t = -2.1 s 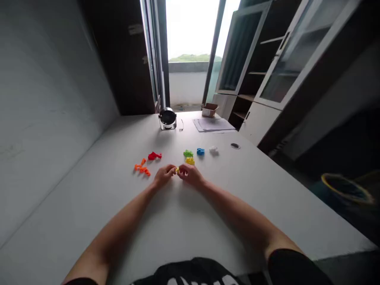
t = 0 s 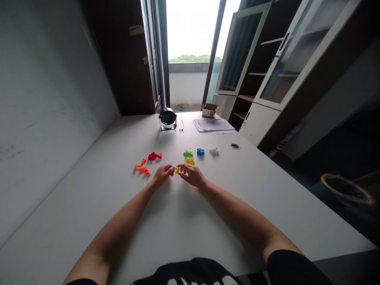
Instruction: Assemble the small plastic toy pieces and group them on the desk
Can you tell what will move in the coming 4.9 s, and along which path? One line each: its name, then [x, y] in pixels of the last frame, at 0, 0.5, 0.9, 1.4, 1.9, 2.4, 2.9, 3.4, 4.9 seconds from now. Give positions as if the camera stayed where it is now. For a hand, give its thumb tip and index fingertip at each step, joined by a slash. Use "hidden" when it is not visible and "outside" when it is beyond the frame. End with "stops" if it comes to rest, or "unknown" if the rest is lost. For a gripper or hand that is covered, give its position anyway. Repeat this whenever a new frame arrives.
yellow plastic toy piece: [177, 170] [176, 171] [176, 172] [176, 172] [185, 163] [191, 161] [192, 164] [192, 163] [198, 160]
right hand: [180, 173]/[177, 168] [179, 174]/[177, 170] [178, 174]/[178, 173] [178, 175]/[177, 173] [185, 165]/[187, 164] [189, 163]/[190, 163] [189, 163]/[191, 163] [189, 162]/[192, 163] [199, 160]/[199, 158]

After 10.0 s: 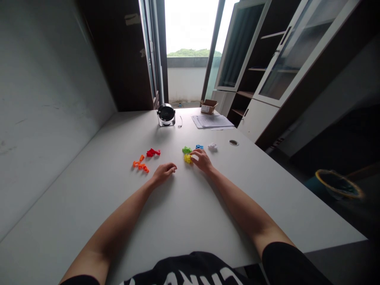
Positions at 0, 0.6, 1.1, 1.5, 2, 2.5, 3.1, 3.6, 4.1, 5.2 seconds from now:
orange plastic toy piece: [141, 158] [141, 158] [141, 158] [141, 158] [141, 158] [141, 158] [141, 158] [141, 158] [141, 158] [156, 164]
left hand: [174, 169]/[176, 170] [175, 169]/[177, 170] [174, 169]/[176, 170] [174, 169]/[176, 170] [174, 169]/[176, 170] [175, 169]/[177, 170] [175, 169]/[177, 170] [175, 169]/[177, 170] [170, 167]/[173, 167] [159, 165]/[161, 163]
right hand: [191, 158]/[190, 156] [192, 158]/[191, 156] [194, 161]/[191, 154] [191, 163]/[189, 154] [192, 163]/[188, 154] [184, 164]/[181, 157] [185, 164]/[183, 160] [186, 163]/[183, 161] [188, 159]/[186, 156] [178, 170]/[177, 173]

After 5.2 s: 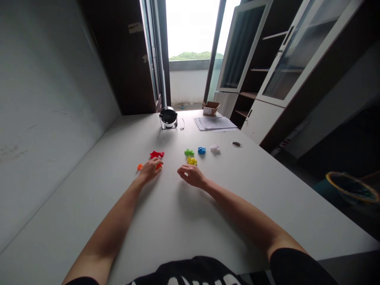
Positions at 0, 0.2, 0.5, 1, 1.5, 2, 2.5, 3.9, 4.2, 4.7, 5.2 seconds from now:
orange plastic toy piece: [159, 167] [169, 171] [172, 169] [175, 170] [176, 171] [177, 170] [177, 170] [177, 170] [177, 170] stops
left hand: [161, 167]/[164, 166] [170, 172]/[174, 171] [172, 172]/[173, 167] [173, 171]/[174, 170] [175, 173]/[175, 172] [175, 172]/[176, 172] [175, 171]/[176, 174] stops
right hand: [180, 173]/[179, 176] [180, 175]/[179, 177] [181, 173]/[179, 175] [180, 174]/[177, 169] [180, 173]/[180, 173] [180, 173]/[178, 169] stops

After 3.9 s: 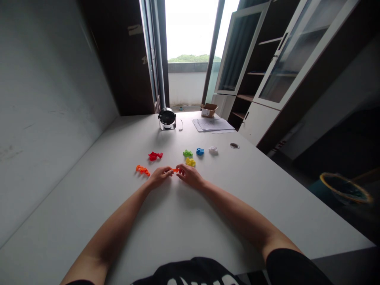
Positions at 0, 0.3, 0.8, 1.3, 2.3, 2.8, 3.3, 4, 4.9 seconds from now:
orange plastic toy piece: [175, 170] [176, 171] [176, 172] [175, 173] [175, 173] [175, 172] [176, 173] [175, 173] [201, 155]
right hand: [178, 175]/[177, 170] [178, 174]/[177, 171] [179, 175]/[178, 173] [177, 177]/[176, 171] [180, 175]/[176, 171] [177, 175]/[176, 171] [178, 174]/[178, 173] [177, 176]/[176, 173] [202, 156]/[204, 156]

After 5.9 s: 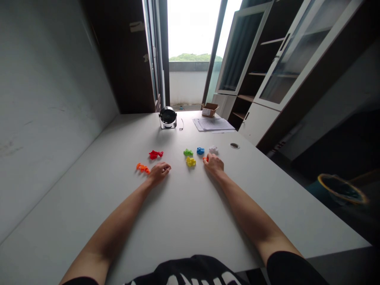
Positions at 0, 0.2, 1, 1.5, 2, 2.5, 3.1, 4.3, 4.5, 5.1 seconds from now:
red plastic toy piece: [153, 157] [153, 157] [161, 165] [163, 164] [174, 167] [178, 168] stops
left hand: [169, 169]/[171, 171] [162, 164]/[164, 164] [163, 167]/[165, 163] [163, 167]/[164, 163] [172, 171]/[174, 168] [176, 172]/[177, 167] [176, 171]/[177, 169] [173, 167]/[174, 173] [175, 170]/[176, 169] [175, 172]/[174, 175]
right hand: [205, 159]/[208, 160] [205, 157]/[207, 158] [180, 171]/[180, 173] [180, 174]/[178, 176] [180, 171]/[178, 166] [180, 171]/[177, 168] [180, 171]/[178, 167] [180, 172]/[177, 171] [180, 171]/[178, 170] [179, 172]/[180, 174]

